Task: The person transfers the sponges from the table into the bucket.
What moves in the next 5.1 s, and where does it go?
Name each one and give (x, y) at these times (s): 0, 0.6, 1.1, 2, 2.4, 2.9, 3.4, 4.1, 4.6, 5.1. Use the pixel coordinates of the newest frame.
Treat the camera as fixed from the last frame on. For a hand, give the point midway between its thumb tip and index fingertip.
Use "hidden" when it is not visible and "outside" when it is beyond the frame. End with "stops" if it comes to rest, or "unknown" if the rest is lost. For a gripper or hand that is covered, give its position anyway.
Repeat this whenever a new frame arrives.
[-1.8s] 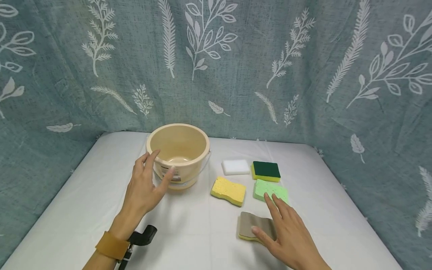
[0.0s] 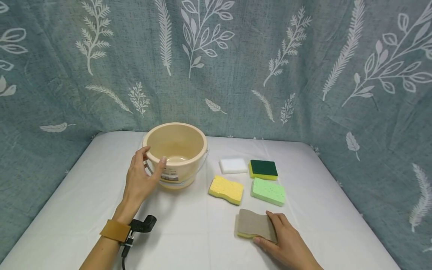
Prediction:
gray-topped wavy sponge: (257, 226) (253, 208) (240, 197) (211, 167) (198, 157) (190, 149) (188, 152) hidden hidden hidden
right hand: (262, 221) (261, 204) (250, 194) (223, 166) (211, 156) (203, 148) (199, 146) (208, 150) (225, 154) (235, 166)

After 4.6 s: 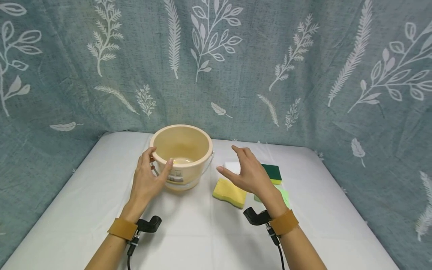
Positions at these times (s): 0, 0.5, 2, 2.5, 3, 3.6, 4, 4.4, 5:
yellow wavy sponge: (229, 193) (229, 193) (231, 191) (230, 190) (232, 189) (236, 174) (234, 166) (228, 161) (215, 153)
right hand: (230, 157) (240, 169) (238, 190) (239, 191) (241, 187) (246, 174) (244, 167) (238, 163) (226, 155)

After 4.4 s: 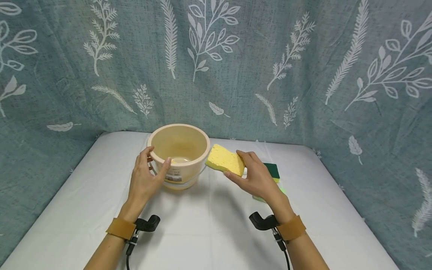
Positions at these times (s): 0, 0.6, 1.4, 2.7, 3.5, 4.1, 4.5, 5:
yellow wavy sponge: (225, 160) (213, 152) (196, 147) (177, 158) stops
right hand: (236, 162) (224, 154) (208, 148) (210, 150) (232, 156) (252, 166) (264, 174) (274, 182)

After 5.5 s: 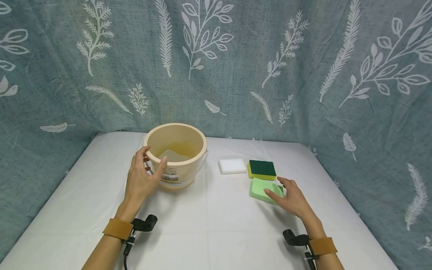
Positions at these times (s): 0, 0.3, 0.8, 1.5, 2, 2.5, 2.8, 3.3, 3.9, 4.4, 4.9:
light green sponge: (266, 191) (266, 191) (268, 191) (268, 190) (266, 182) (259, 172) (253, 165) (238, 153) (216, 145) (201, 145) (193, 145)
right hand: (275, 183) (276, 183) (274, 188) (274, 189) (272, 181) (267, 171) (261, 164) (248, 154) (225, 145) (211, 145) (204, 144)

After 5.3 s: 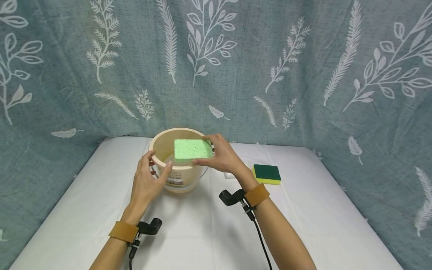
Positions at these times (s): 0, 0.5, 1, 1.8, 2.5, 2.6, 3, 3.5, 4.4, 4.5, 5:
right hand: (204, 149) (206, 150) (225, 152) (248, 156) (264, 159) (265, 160) (269, 163) (272, 165) (273, 169) (273, 170) unknown

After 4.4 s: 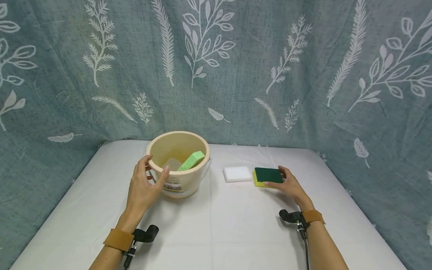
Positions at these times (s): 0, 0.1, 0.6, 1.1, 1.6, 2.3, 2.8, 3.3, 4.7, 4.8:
dark green and yellow sponge: (268, 177) (268, 177) (269, 177) (270, 176) (270, 172) (266, 162) (257, 154) (240, 147) (184, 144) (182, 149)

